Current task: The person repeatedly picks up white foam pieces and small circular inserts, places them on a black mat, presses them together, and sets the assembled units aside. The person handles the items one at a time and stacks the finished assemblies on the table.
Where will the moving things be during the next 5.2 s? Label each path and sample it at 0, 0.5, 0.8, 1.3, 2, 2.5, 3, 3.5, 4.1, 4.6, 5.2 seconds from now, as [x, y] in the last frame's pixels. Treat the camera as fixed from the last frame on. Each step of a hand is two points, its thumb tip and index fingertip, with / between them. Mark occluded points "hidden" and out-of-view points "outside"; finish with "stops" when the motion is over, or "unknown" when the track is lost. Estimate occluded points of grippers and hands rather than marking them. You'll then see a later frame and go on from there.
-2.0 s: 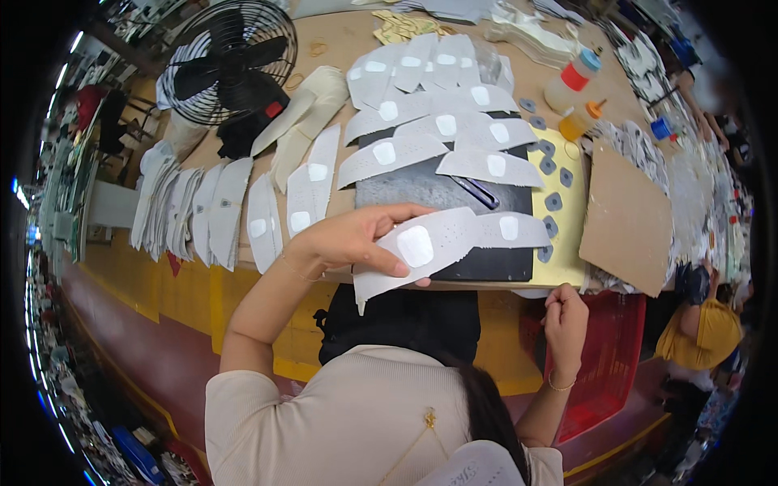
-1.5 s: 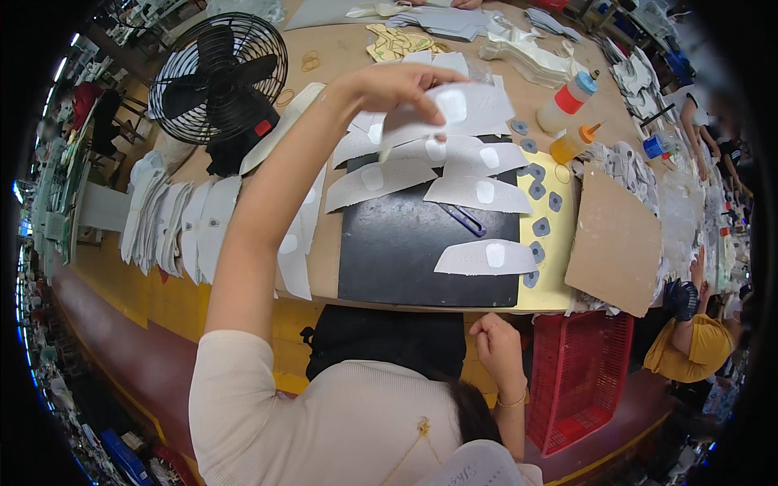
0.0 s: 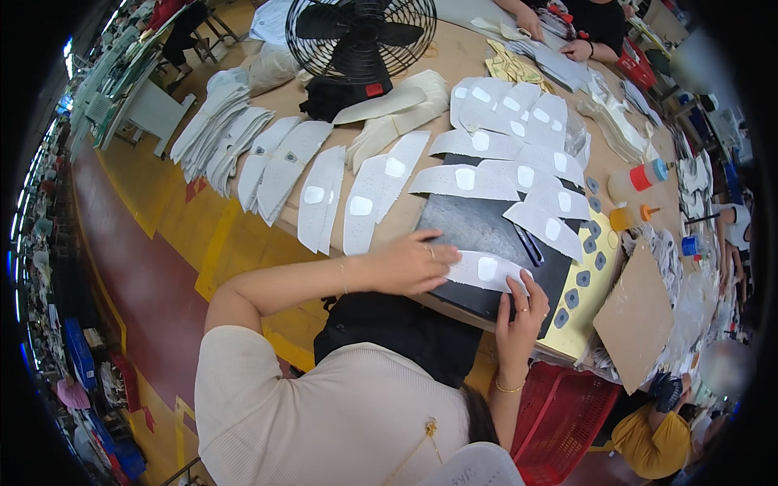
white perforated piece with square patch: [485, 270] [487, 271] [487, 271] [487, 271] [487, 271] [487, 271] [487, 271] [479, 261] [512, 137] [520, 102] [520, 103]
cream adhesive foam piece: [379, 104] [408, 92] [470, 237] [518, 315] [482, 325] [475, 333] [473, 335] [471, 333] [478, 327] [473, 324] [471, 324]
left hand: [441, 274]/[448, 263] [413, 112]/[408, 95] [465, 203]/[468, 170] [496, 282]/[513, 270] [452, 304]/[448, 323] [444, 321]/[438, 327] [454, 284]/[476, 244] [440, 265]/[441, 240] [528, 127]/[521, 116] [498, 83]/[495, 72] [529, 217]/[531, 205]
right hand: [511, 298]/[514, 282] [511, 299]/[516, 287] [499, 295]/[518, 284] [521, 319]/[521, 300] [552, 338]/[519, 306] [508, 346]/[506, 330] [504, 335]/[498, 328] [504, 335]/[496, 327] [512, 327]/[503, 319] [505, 325]/[498, 317] [504, 330]/[496, 320]

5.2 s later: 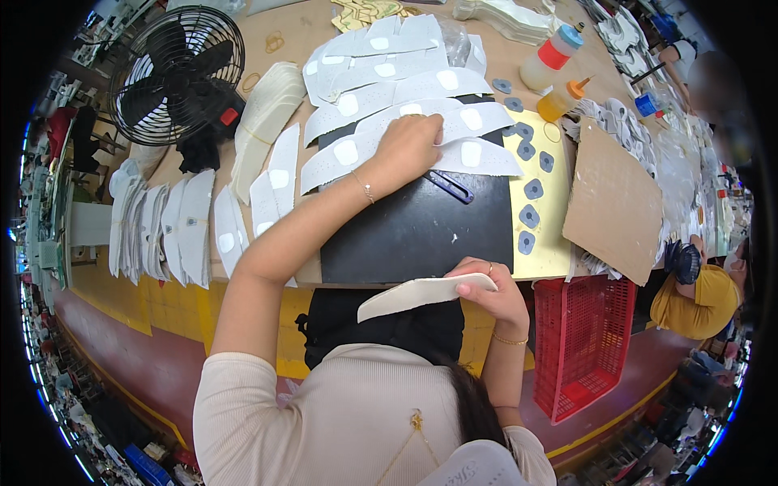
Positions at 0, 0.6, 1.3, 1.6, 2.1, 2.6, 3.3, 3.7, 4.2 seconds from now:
white perforated piece with square patch: [472, 156] [459, 229] [391, 236] [391, 236] [391, 236] [391, 236] [391, 236] [391, 236] hidden
cream adhesive foam piece: [423, 293] [416, 330] [408, 285] [405, 309] [395, 251] [394, 254] [395, 253] [395, 252] [400, 248]
left hand: [439, 154]/[435, 140] [416, 222]/[416, 201] [361, 299]/[364, 298] [357, 325]/[350, 329] [341, 254]/[335, 265] [341, 252]/[335, 263] [341, 254]/[333, 263] [343, 255]/[332, 262] [392, 280]/[395, 237]
right hand: [456, 288]/[445, 280] [455, 323]/[446, 308] [459, 278]/[454, 268] [457, 296]/[458, 295] [457, 246]/[461, 252] [454, 246]/[459, 256] [454, 244]/[458, 254] [452, 246]/[458, 253] [414, 267]/[406, 225]

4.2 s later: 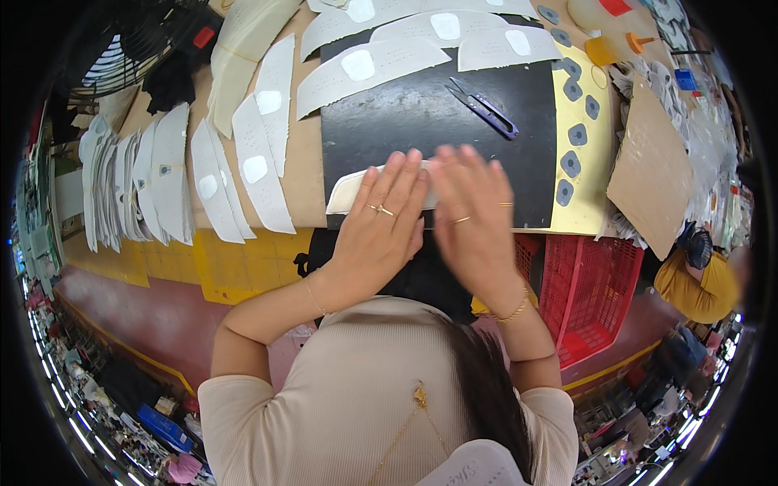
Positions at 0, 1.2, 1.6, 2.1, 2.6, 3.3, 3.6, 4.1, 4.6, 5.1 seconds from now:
cream adhesive foam piece: [428, 186] [428, 186] [410, 182] [394, 206] [547, 225] [535, 202] [512, 167] [521, 185] [533, 217] [546, 228]
cream foam piece with white backing: hidden hidden hidden [445, 183] [398, 195] [157, 175] stops
white perforated piece with square patch: [257, 168] [257, 168] [257, 168] [257, 168] [257, 168] [257, 168] [257, 168] [264, 164] [254, 165] [268, 205]
left hand: [411, 224]/[418, 174] [369, 232]/[341, 182] [366, 203]/[346, 181] [374, 224]/[363, 194] [358, 193]/[358, 183] [178, 218]/[174, 230] [239, 215]/[236, 224] [279, 172]/[247, 166] [262, 176]/[238, 166] [253, 207]/[224, 175]
right hand: [438, 210]/[434, 160] [456, 217]/[487, 163] [431, 210]/[437, 184] [406, 211]/[398, 200] [560, 229]/[560, 230] [559, 212]/[565, 195] [531, 177]/[540, 149] [534, 184]/[536, 162] [533, 199]/[530, 187] [555, 214]/[541, 227]

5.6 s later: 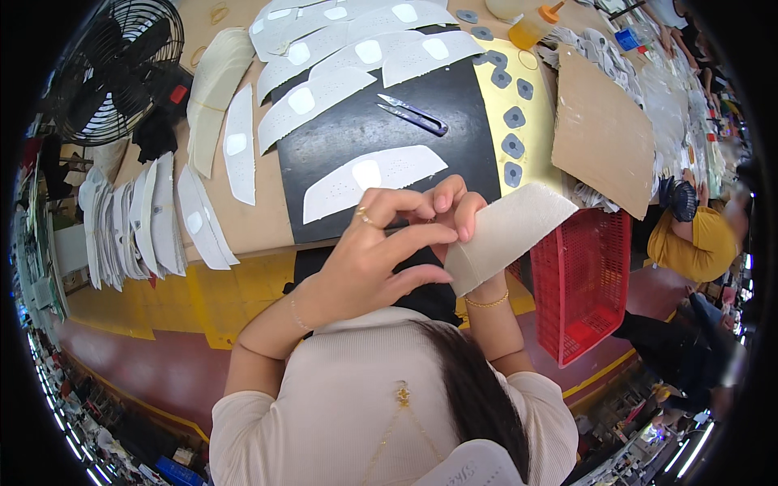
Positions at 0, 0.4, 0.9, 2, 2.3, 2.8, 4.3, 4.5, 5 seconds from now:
cream adhesive foam piece: [508, 232] [514, 230] [555, 205] [451, 268] [487, 206] [466, 163] [469, 172] stops
thin cream backing sheet: hidden hidden hidden [333, 200] [258, 172] [410, 229] hidden hidden hidden
left hand: [439, 277]/[443, 236] [440, 274]/[439, 261] [411, 315]/[406, 316] [307, 172]/[306, 179] [217, 155]/[216, 165] [397, 215]/[388, 185] [390, 248]/[389, 232] [366, 213]/[347, 178] [348, 214]/[345, 173]
right hand: [486, 225]/[466, 237] [504, 210]/[483, 227] [558, 179]/[556, 180] [466, 257]/[450, 252] [509, 204]/[505, 201] [456, 205]/[480, 153] [558, 208]/[564, 208] [534, 211]/[541, 208] [533, 226]/[546, 222]

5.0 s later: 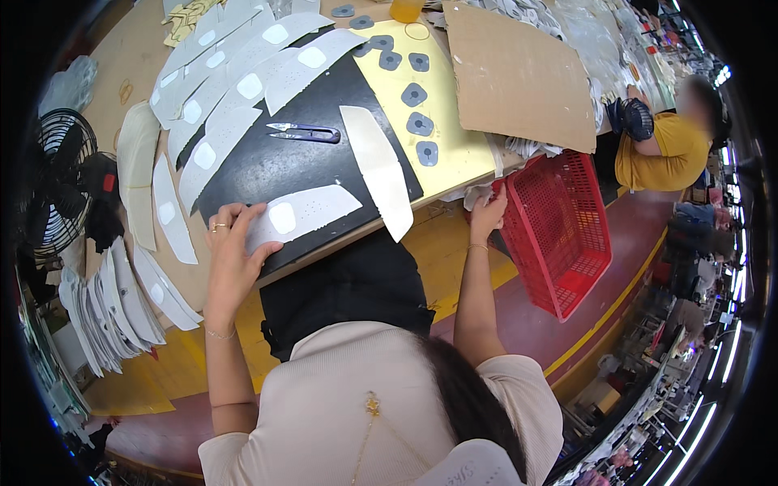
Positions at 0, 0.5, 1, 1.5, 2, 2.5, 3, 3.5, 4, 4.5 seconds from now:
cream adhesive foam piece: [378, 170] [384, 163] [283, 265] [286, 230] [289, 230] [291, 229] [292, 228] stops
left hand: [279, 245]/[264, 207] [284, 250]/[271, 210] [271, 281]/[246, 241] [254, 250]/[257, 268] [257, 250]/[255, 271] [259, 248]/[255, 269] [256, 252]/[242, 272] [298, 253]/[291, 213] [320, 255]/[305, 212] [293, 270]/[261, 228]
right hand: [487, 194]/[499, 187] [407, 203]/[411, 213] [381, 255]/[389, 244] [351, 210]/[368, 208] [349, 208]/[367, 207] [348, 208]/[369, 208] [346, 209]/[363, 206] [343, 212]/[356, 202] [299, 275]/[290, 217] [350, 243]/[332, 202]

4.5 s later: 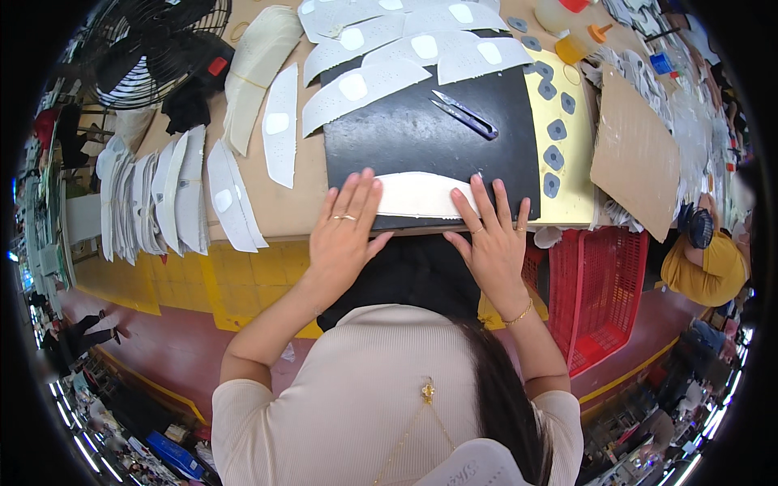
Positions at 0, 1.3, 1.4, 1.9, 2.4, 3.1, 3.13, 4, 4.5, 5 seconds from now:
cream adhesive foam piece: [421, 196] [423, 198] [426, 198] [429, 205] [439, 220] [575, 217] [574, 216] [489, 211] [494, 210] [538, 223]
cream foam piece with white backing: hidden hidden hidden hidden [406, 211] [161, 200] stops
white perforated piece with square patch: [225, 199] [225, 199] [225, 199] [225, 199] [225, 199] [225, 199] [225, 199] [228, 199] [220, 206] [437, 221]
white perforated piece with square patch: [241, 196] [241, 196] [241, 196] [241, 196] [241, 196] [241, 196] [241, 196] [241, 196] [212, 218] [241, 213]
left hand: [384, 235]/[377, 182] [396, 215]/[398, 222] [403, 219]/[403, 226] [418, 239]/[415, 241] [394, 219]/[390, 209] [165, 235]/[153, 243] [173, 232]/[164, 241] [260, 238]/[255, 227] [206, 241]/[215, 213] [449, 232]/[462, 162]
right hand: [451, 234]/[457, 189] [413, 237]/[421, 240] [411, 244]/[425, 243] [418, 255]/[434, 254] [455, 236]/[463, 237] [622, 252]/[614, 207] [621, 251]/[611, 211] [542, 215]/[530, 182] [540, 214]/[530, 183] [577, 225]/[577, 190]

